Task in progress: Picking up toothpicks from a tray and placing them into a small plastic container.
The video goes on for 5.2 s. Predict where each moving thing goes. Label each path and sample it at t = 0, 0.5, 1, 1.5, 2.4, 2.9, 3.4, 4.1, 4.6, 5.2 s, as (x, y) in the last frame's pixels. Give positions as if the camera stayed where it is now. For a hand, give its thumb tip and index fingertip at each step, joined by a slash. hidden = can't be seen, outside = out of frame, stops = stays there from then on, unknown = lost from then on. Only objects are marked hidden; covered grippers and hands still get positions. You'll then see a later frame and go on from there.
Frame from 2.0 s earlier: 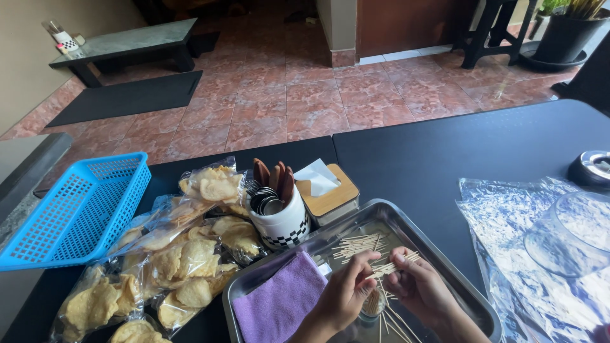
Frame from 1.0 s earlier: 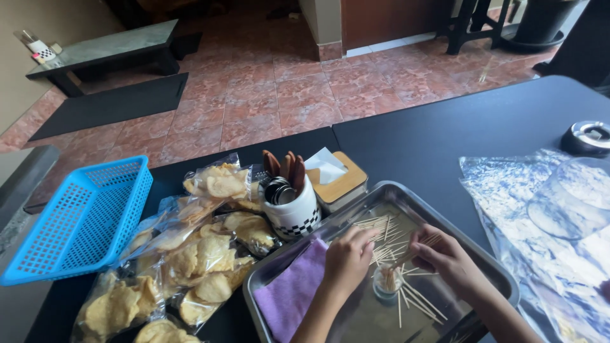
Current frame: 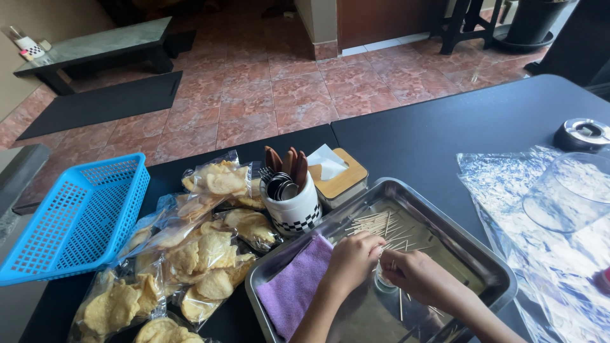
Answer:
small clear plastic container: (383, 281) (383, 281) (383, 281) (390, 273) (386, 263) (386, 269) stops
bunch of wooden toothpicks: (383, 258) (390, 266) (397, 270) hidden hidden hidden hidden hidden hidden hidden
bunch of wooden toothpicks: hidden hidden hidden hidden hidden hidden (379, 221) (383, 223) (400, 232) (407, 239)
left hand: (378, 246)/(383, 241) (368, 247)/(380, 248) (384, 270)/(387, 263) (393, 275)/(397, 252) (380, 275)/(394, 243) (389, 279)/(391, 235) (379, 230)/(373, 216) (382, 227)/(380, 225) (402, 236)/(400, 244) (394, 242)/(397, 245)
right hand: (382, 275)/(391, 268) (399, 246)/(392, 241) (397, 261)/(396, 261) (409, 238)/(409, 248) (418, 230)/(410, 239) (418, 229)/(411, 239) (422, 225)/(414, 235) (406, 239)/(400, 242) (407, 235)/(393, 229) (416, 231)/(411, 234)

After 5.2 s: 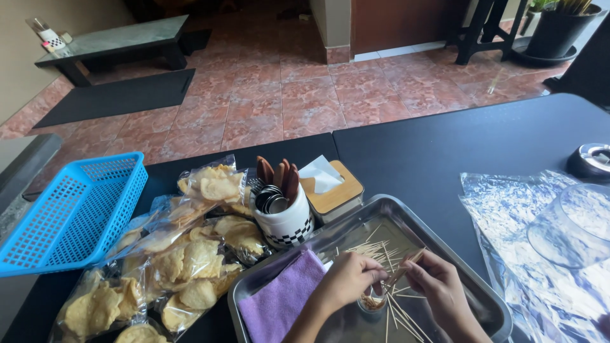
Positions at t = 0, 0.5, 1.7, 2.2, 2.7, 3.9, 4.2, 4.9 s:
bunch of wooden toothpicks: (398, 272) (372, 281) (392, 275) (400, 274) (394, 271) (377, 292) (374, 294) hidden
left hand: (384, 274)/(386, 277) (373, 258)/(377, 265) (391, 281)/(392, 281) (399, 280)/(388, 280) (391, 265)/(383, 278) (369, 266)/(365, 260) (369, 268)/(360, 255) (358, 258)/(360, 264)
right hand: (409, 264)/(403, 266) (382, 293)/(381, 288) (404, 273)/(400, 272) (416, 263)/(404, 275) (401, 274)/(399, 287) (381, 294)/(390, 292) (382, 295)/(385, 290) (388, 288)/(389, 284)

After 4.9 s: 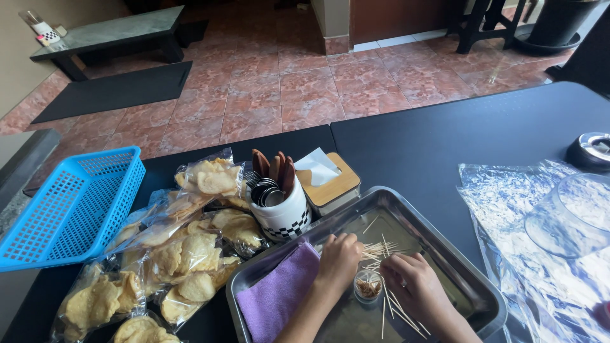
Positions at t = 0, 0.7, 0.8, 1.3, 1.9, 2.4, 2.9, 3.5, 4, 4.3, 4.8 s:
small clear plastic container: (368, 288) (368, 288) (368, 288) (368, 288) (368, 288) (368, 288) (368, 288) (368, 288) (366, 284) (369, 268) (367, 266)
bunch of wooden toothpicks: (366, 252) (380, 252) (381, 253) (385, 255) (387, 247) (380, 240) (396, 252) (375, 276) hidden hidden hidden
left hand: (354, 247)/(357, 253) (383, 258)/(383, 250) (384, 260)/(386, 252) (388, 265)/(388, 258) (382, 251)/(382, 247) (382, 248)/(387, 246) (392, 266)/(391, 258) (371, 276)/(377, 269) (351, 296)/(366, 262) (368, 285)/(374, 251) (358, 278)/(376, 249)
right hand: (383, 275)/(384, 271) (391, 265)/(389, 241) (394, 263)/(388, 243) (405, 259)/(407, 246) (417, 262)/(420, 257) (384, 274)/(388, 267) (393, 268)/(384, 255) (384, 278)/(384, 272) (376, 278)/(366, 264) (393, 265)/(387, 258) (406, 262)/(399, 258)

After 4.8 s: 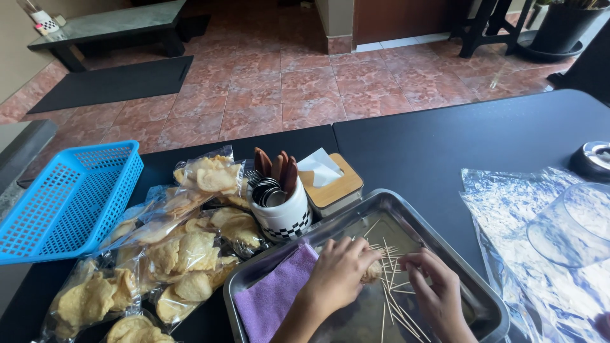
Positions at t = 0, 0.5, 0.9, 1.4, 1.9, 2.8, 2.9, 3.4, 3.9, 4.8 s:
small clear plastic container: (370, 271) (377, 297) (371, 295) stops
bunch of wooden toothpicks: hidden hidden hidden (369, 255) (370, 256) (381, 255) (386, 259) (377, 263) (381, 275) (373, 287)
left hand: (360, 283)/(379, 254) (364, 313)/(386, 284) (376, 271)/(370, 243) (356, 254)/(356, 255) (366, 261)/(360, 256) (379, 263)/(379, 258) (381, 269)/(381, 262) (377, 276)/(380, 268) (387, 282)/(391, 275) (365, 284)/(375, 275)
right hand: (409, 268)/(402, 264) (412, 267)/(405, 264) (413, 268)/(405, 264) (409, 268)/(403, 265) (407, 268)/(400, 265) (397, 269)/(391, 259) (395, 270)/(391, 260) (384, 261)/(381, 269) (390, 277)/(386, 272) (380, 295)/(371, 283)

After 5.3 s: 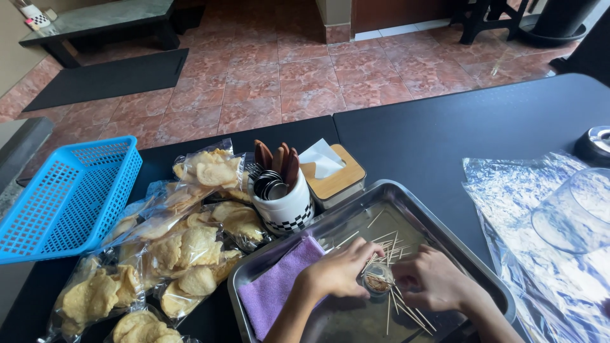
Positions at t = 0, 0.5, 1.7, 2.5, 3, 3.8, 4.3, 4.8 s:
small clear plastic container: (377, 280) (371, 258) (383, 280) stops
bunch of wooden toothpicks: hidden hidden (367, 250) (374, 247) (384, 240) (400, 245) (395, 237) (395, 251)
left hand: (366, 301)/(380, 254) (365, 270)/(375, 236) (366, 259)/(351, 232) (370, 256)/(365, 253) (381, 246)/(379, 239) (396, 256)/(391, 249) (391, 251)/(388, 247) (396, 262)/(392, 258)
right hand: (407, 296)/(415, 288) (406, 284)/(420, 280) (391, 282)/(395, 256) (377, 294)/(377, 258) (397, 252)/(395, 244) (400, 254)/(395, 261) (412, 246)/(408, 248) (396, 258)/(390, 244)

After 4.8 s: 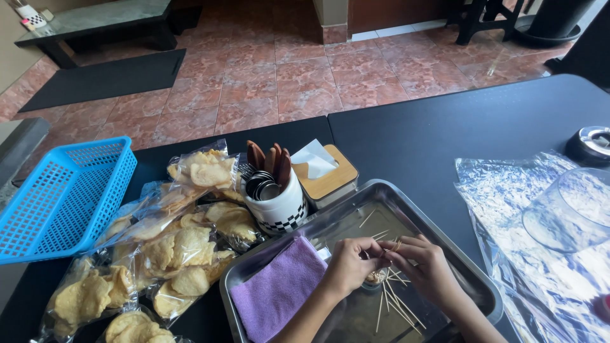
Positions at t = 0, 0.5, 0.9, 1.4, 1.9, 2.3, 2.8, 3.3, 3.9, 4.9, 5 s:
bunch of wooden toothpicks: (389, 251) (375, 261) (374, 266) (374, 270) (380, 273) (380, 273) hidden hidden hidden hidden hidden
bunch of wooden toothpicks: hidden hidden hidden hidden hidden hidden (369, 253) (369, 256) (368, 244) (382, 257) (383, 257)
left hand: (390, 261)/(385, 257) (373, 263)/(371, 259) (370, 268)/(369, 258) (368, 267)/(372, 258) (373, 272)/(376, 268) (371, 272)/(371, 263) (362, 265)/(357, 246) (350, 253)/(355, 254) (365, 251)/(362, 248) (384, 274)/(386, 270) (386, 275)/(387, 270)
right hand: (389, 257)/(384, 244) (382, 266)/(386, 264) (379, 271)/(374, 251) (384, 265)/(375, 249) (388, 260)/(382, 249) (389, 259)/(383, 250) (407, 249)/(401, 237) (403, 248)/(398, 238) (392, 253)/(388, 242) (405, 249)/(398, 243) (403, 252)/(395, 239)

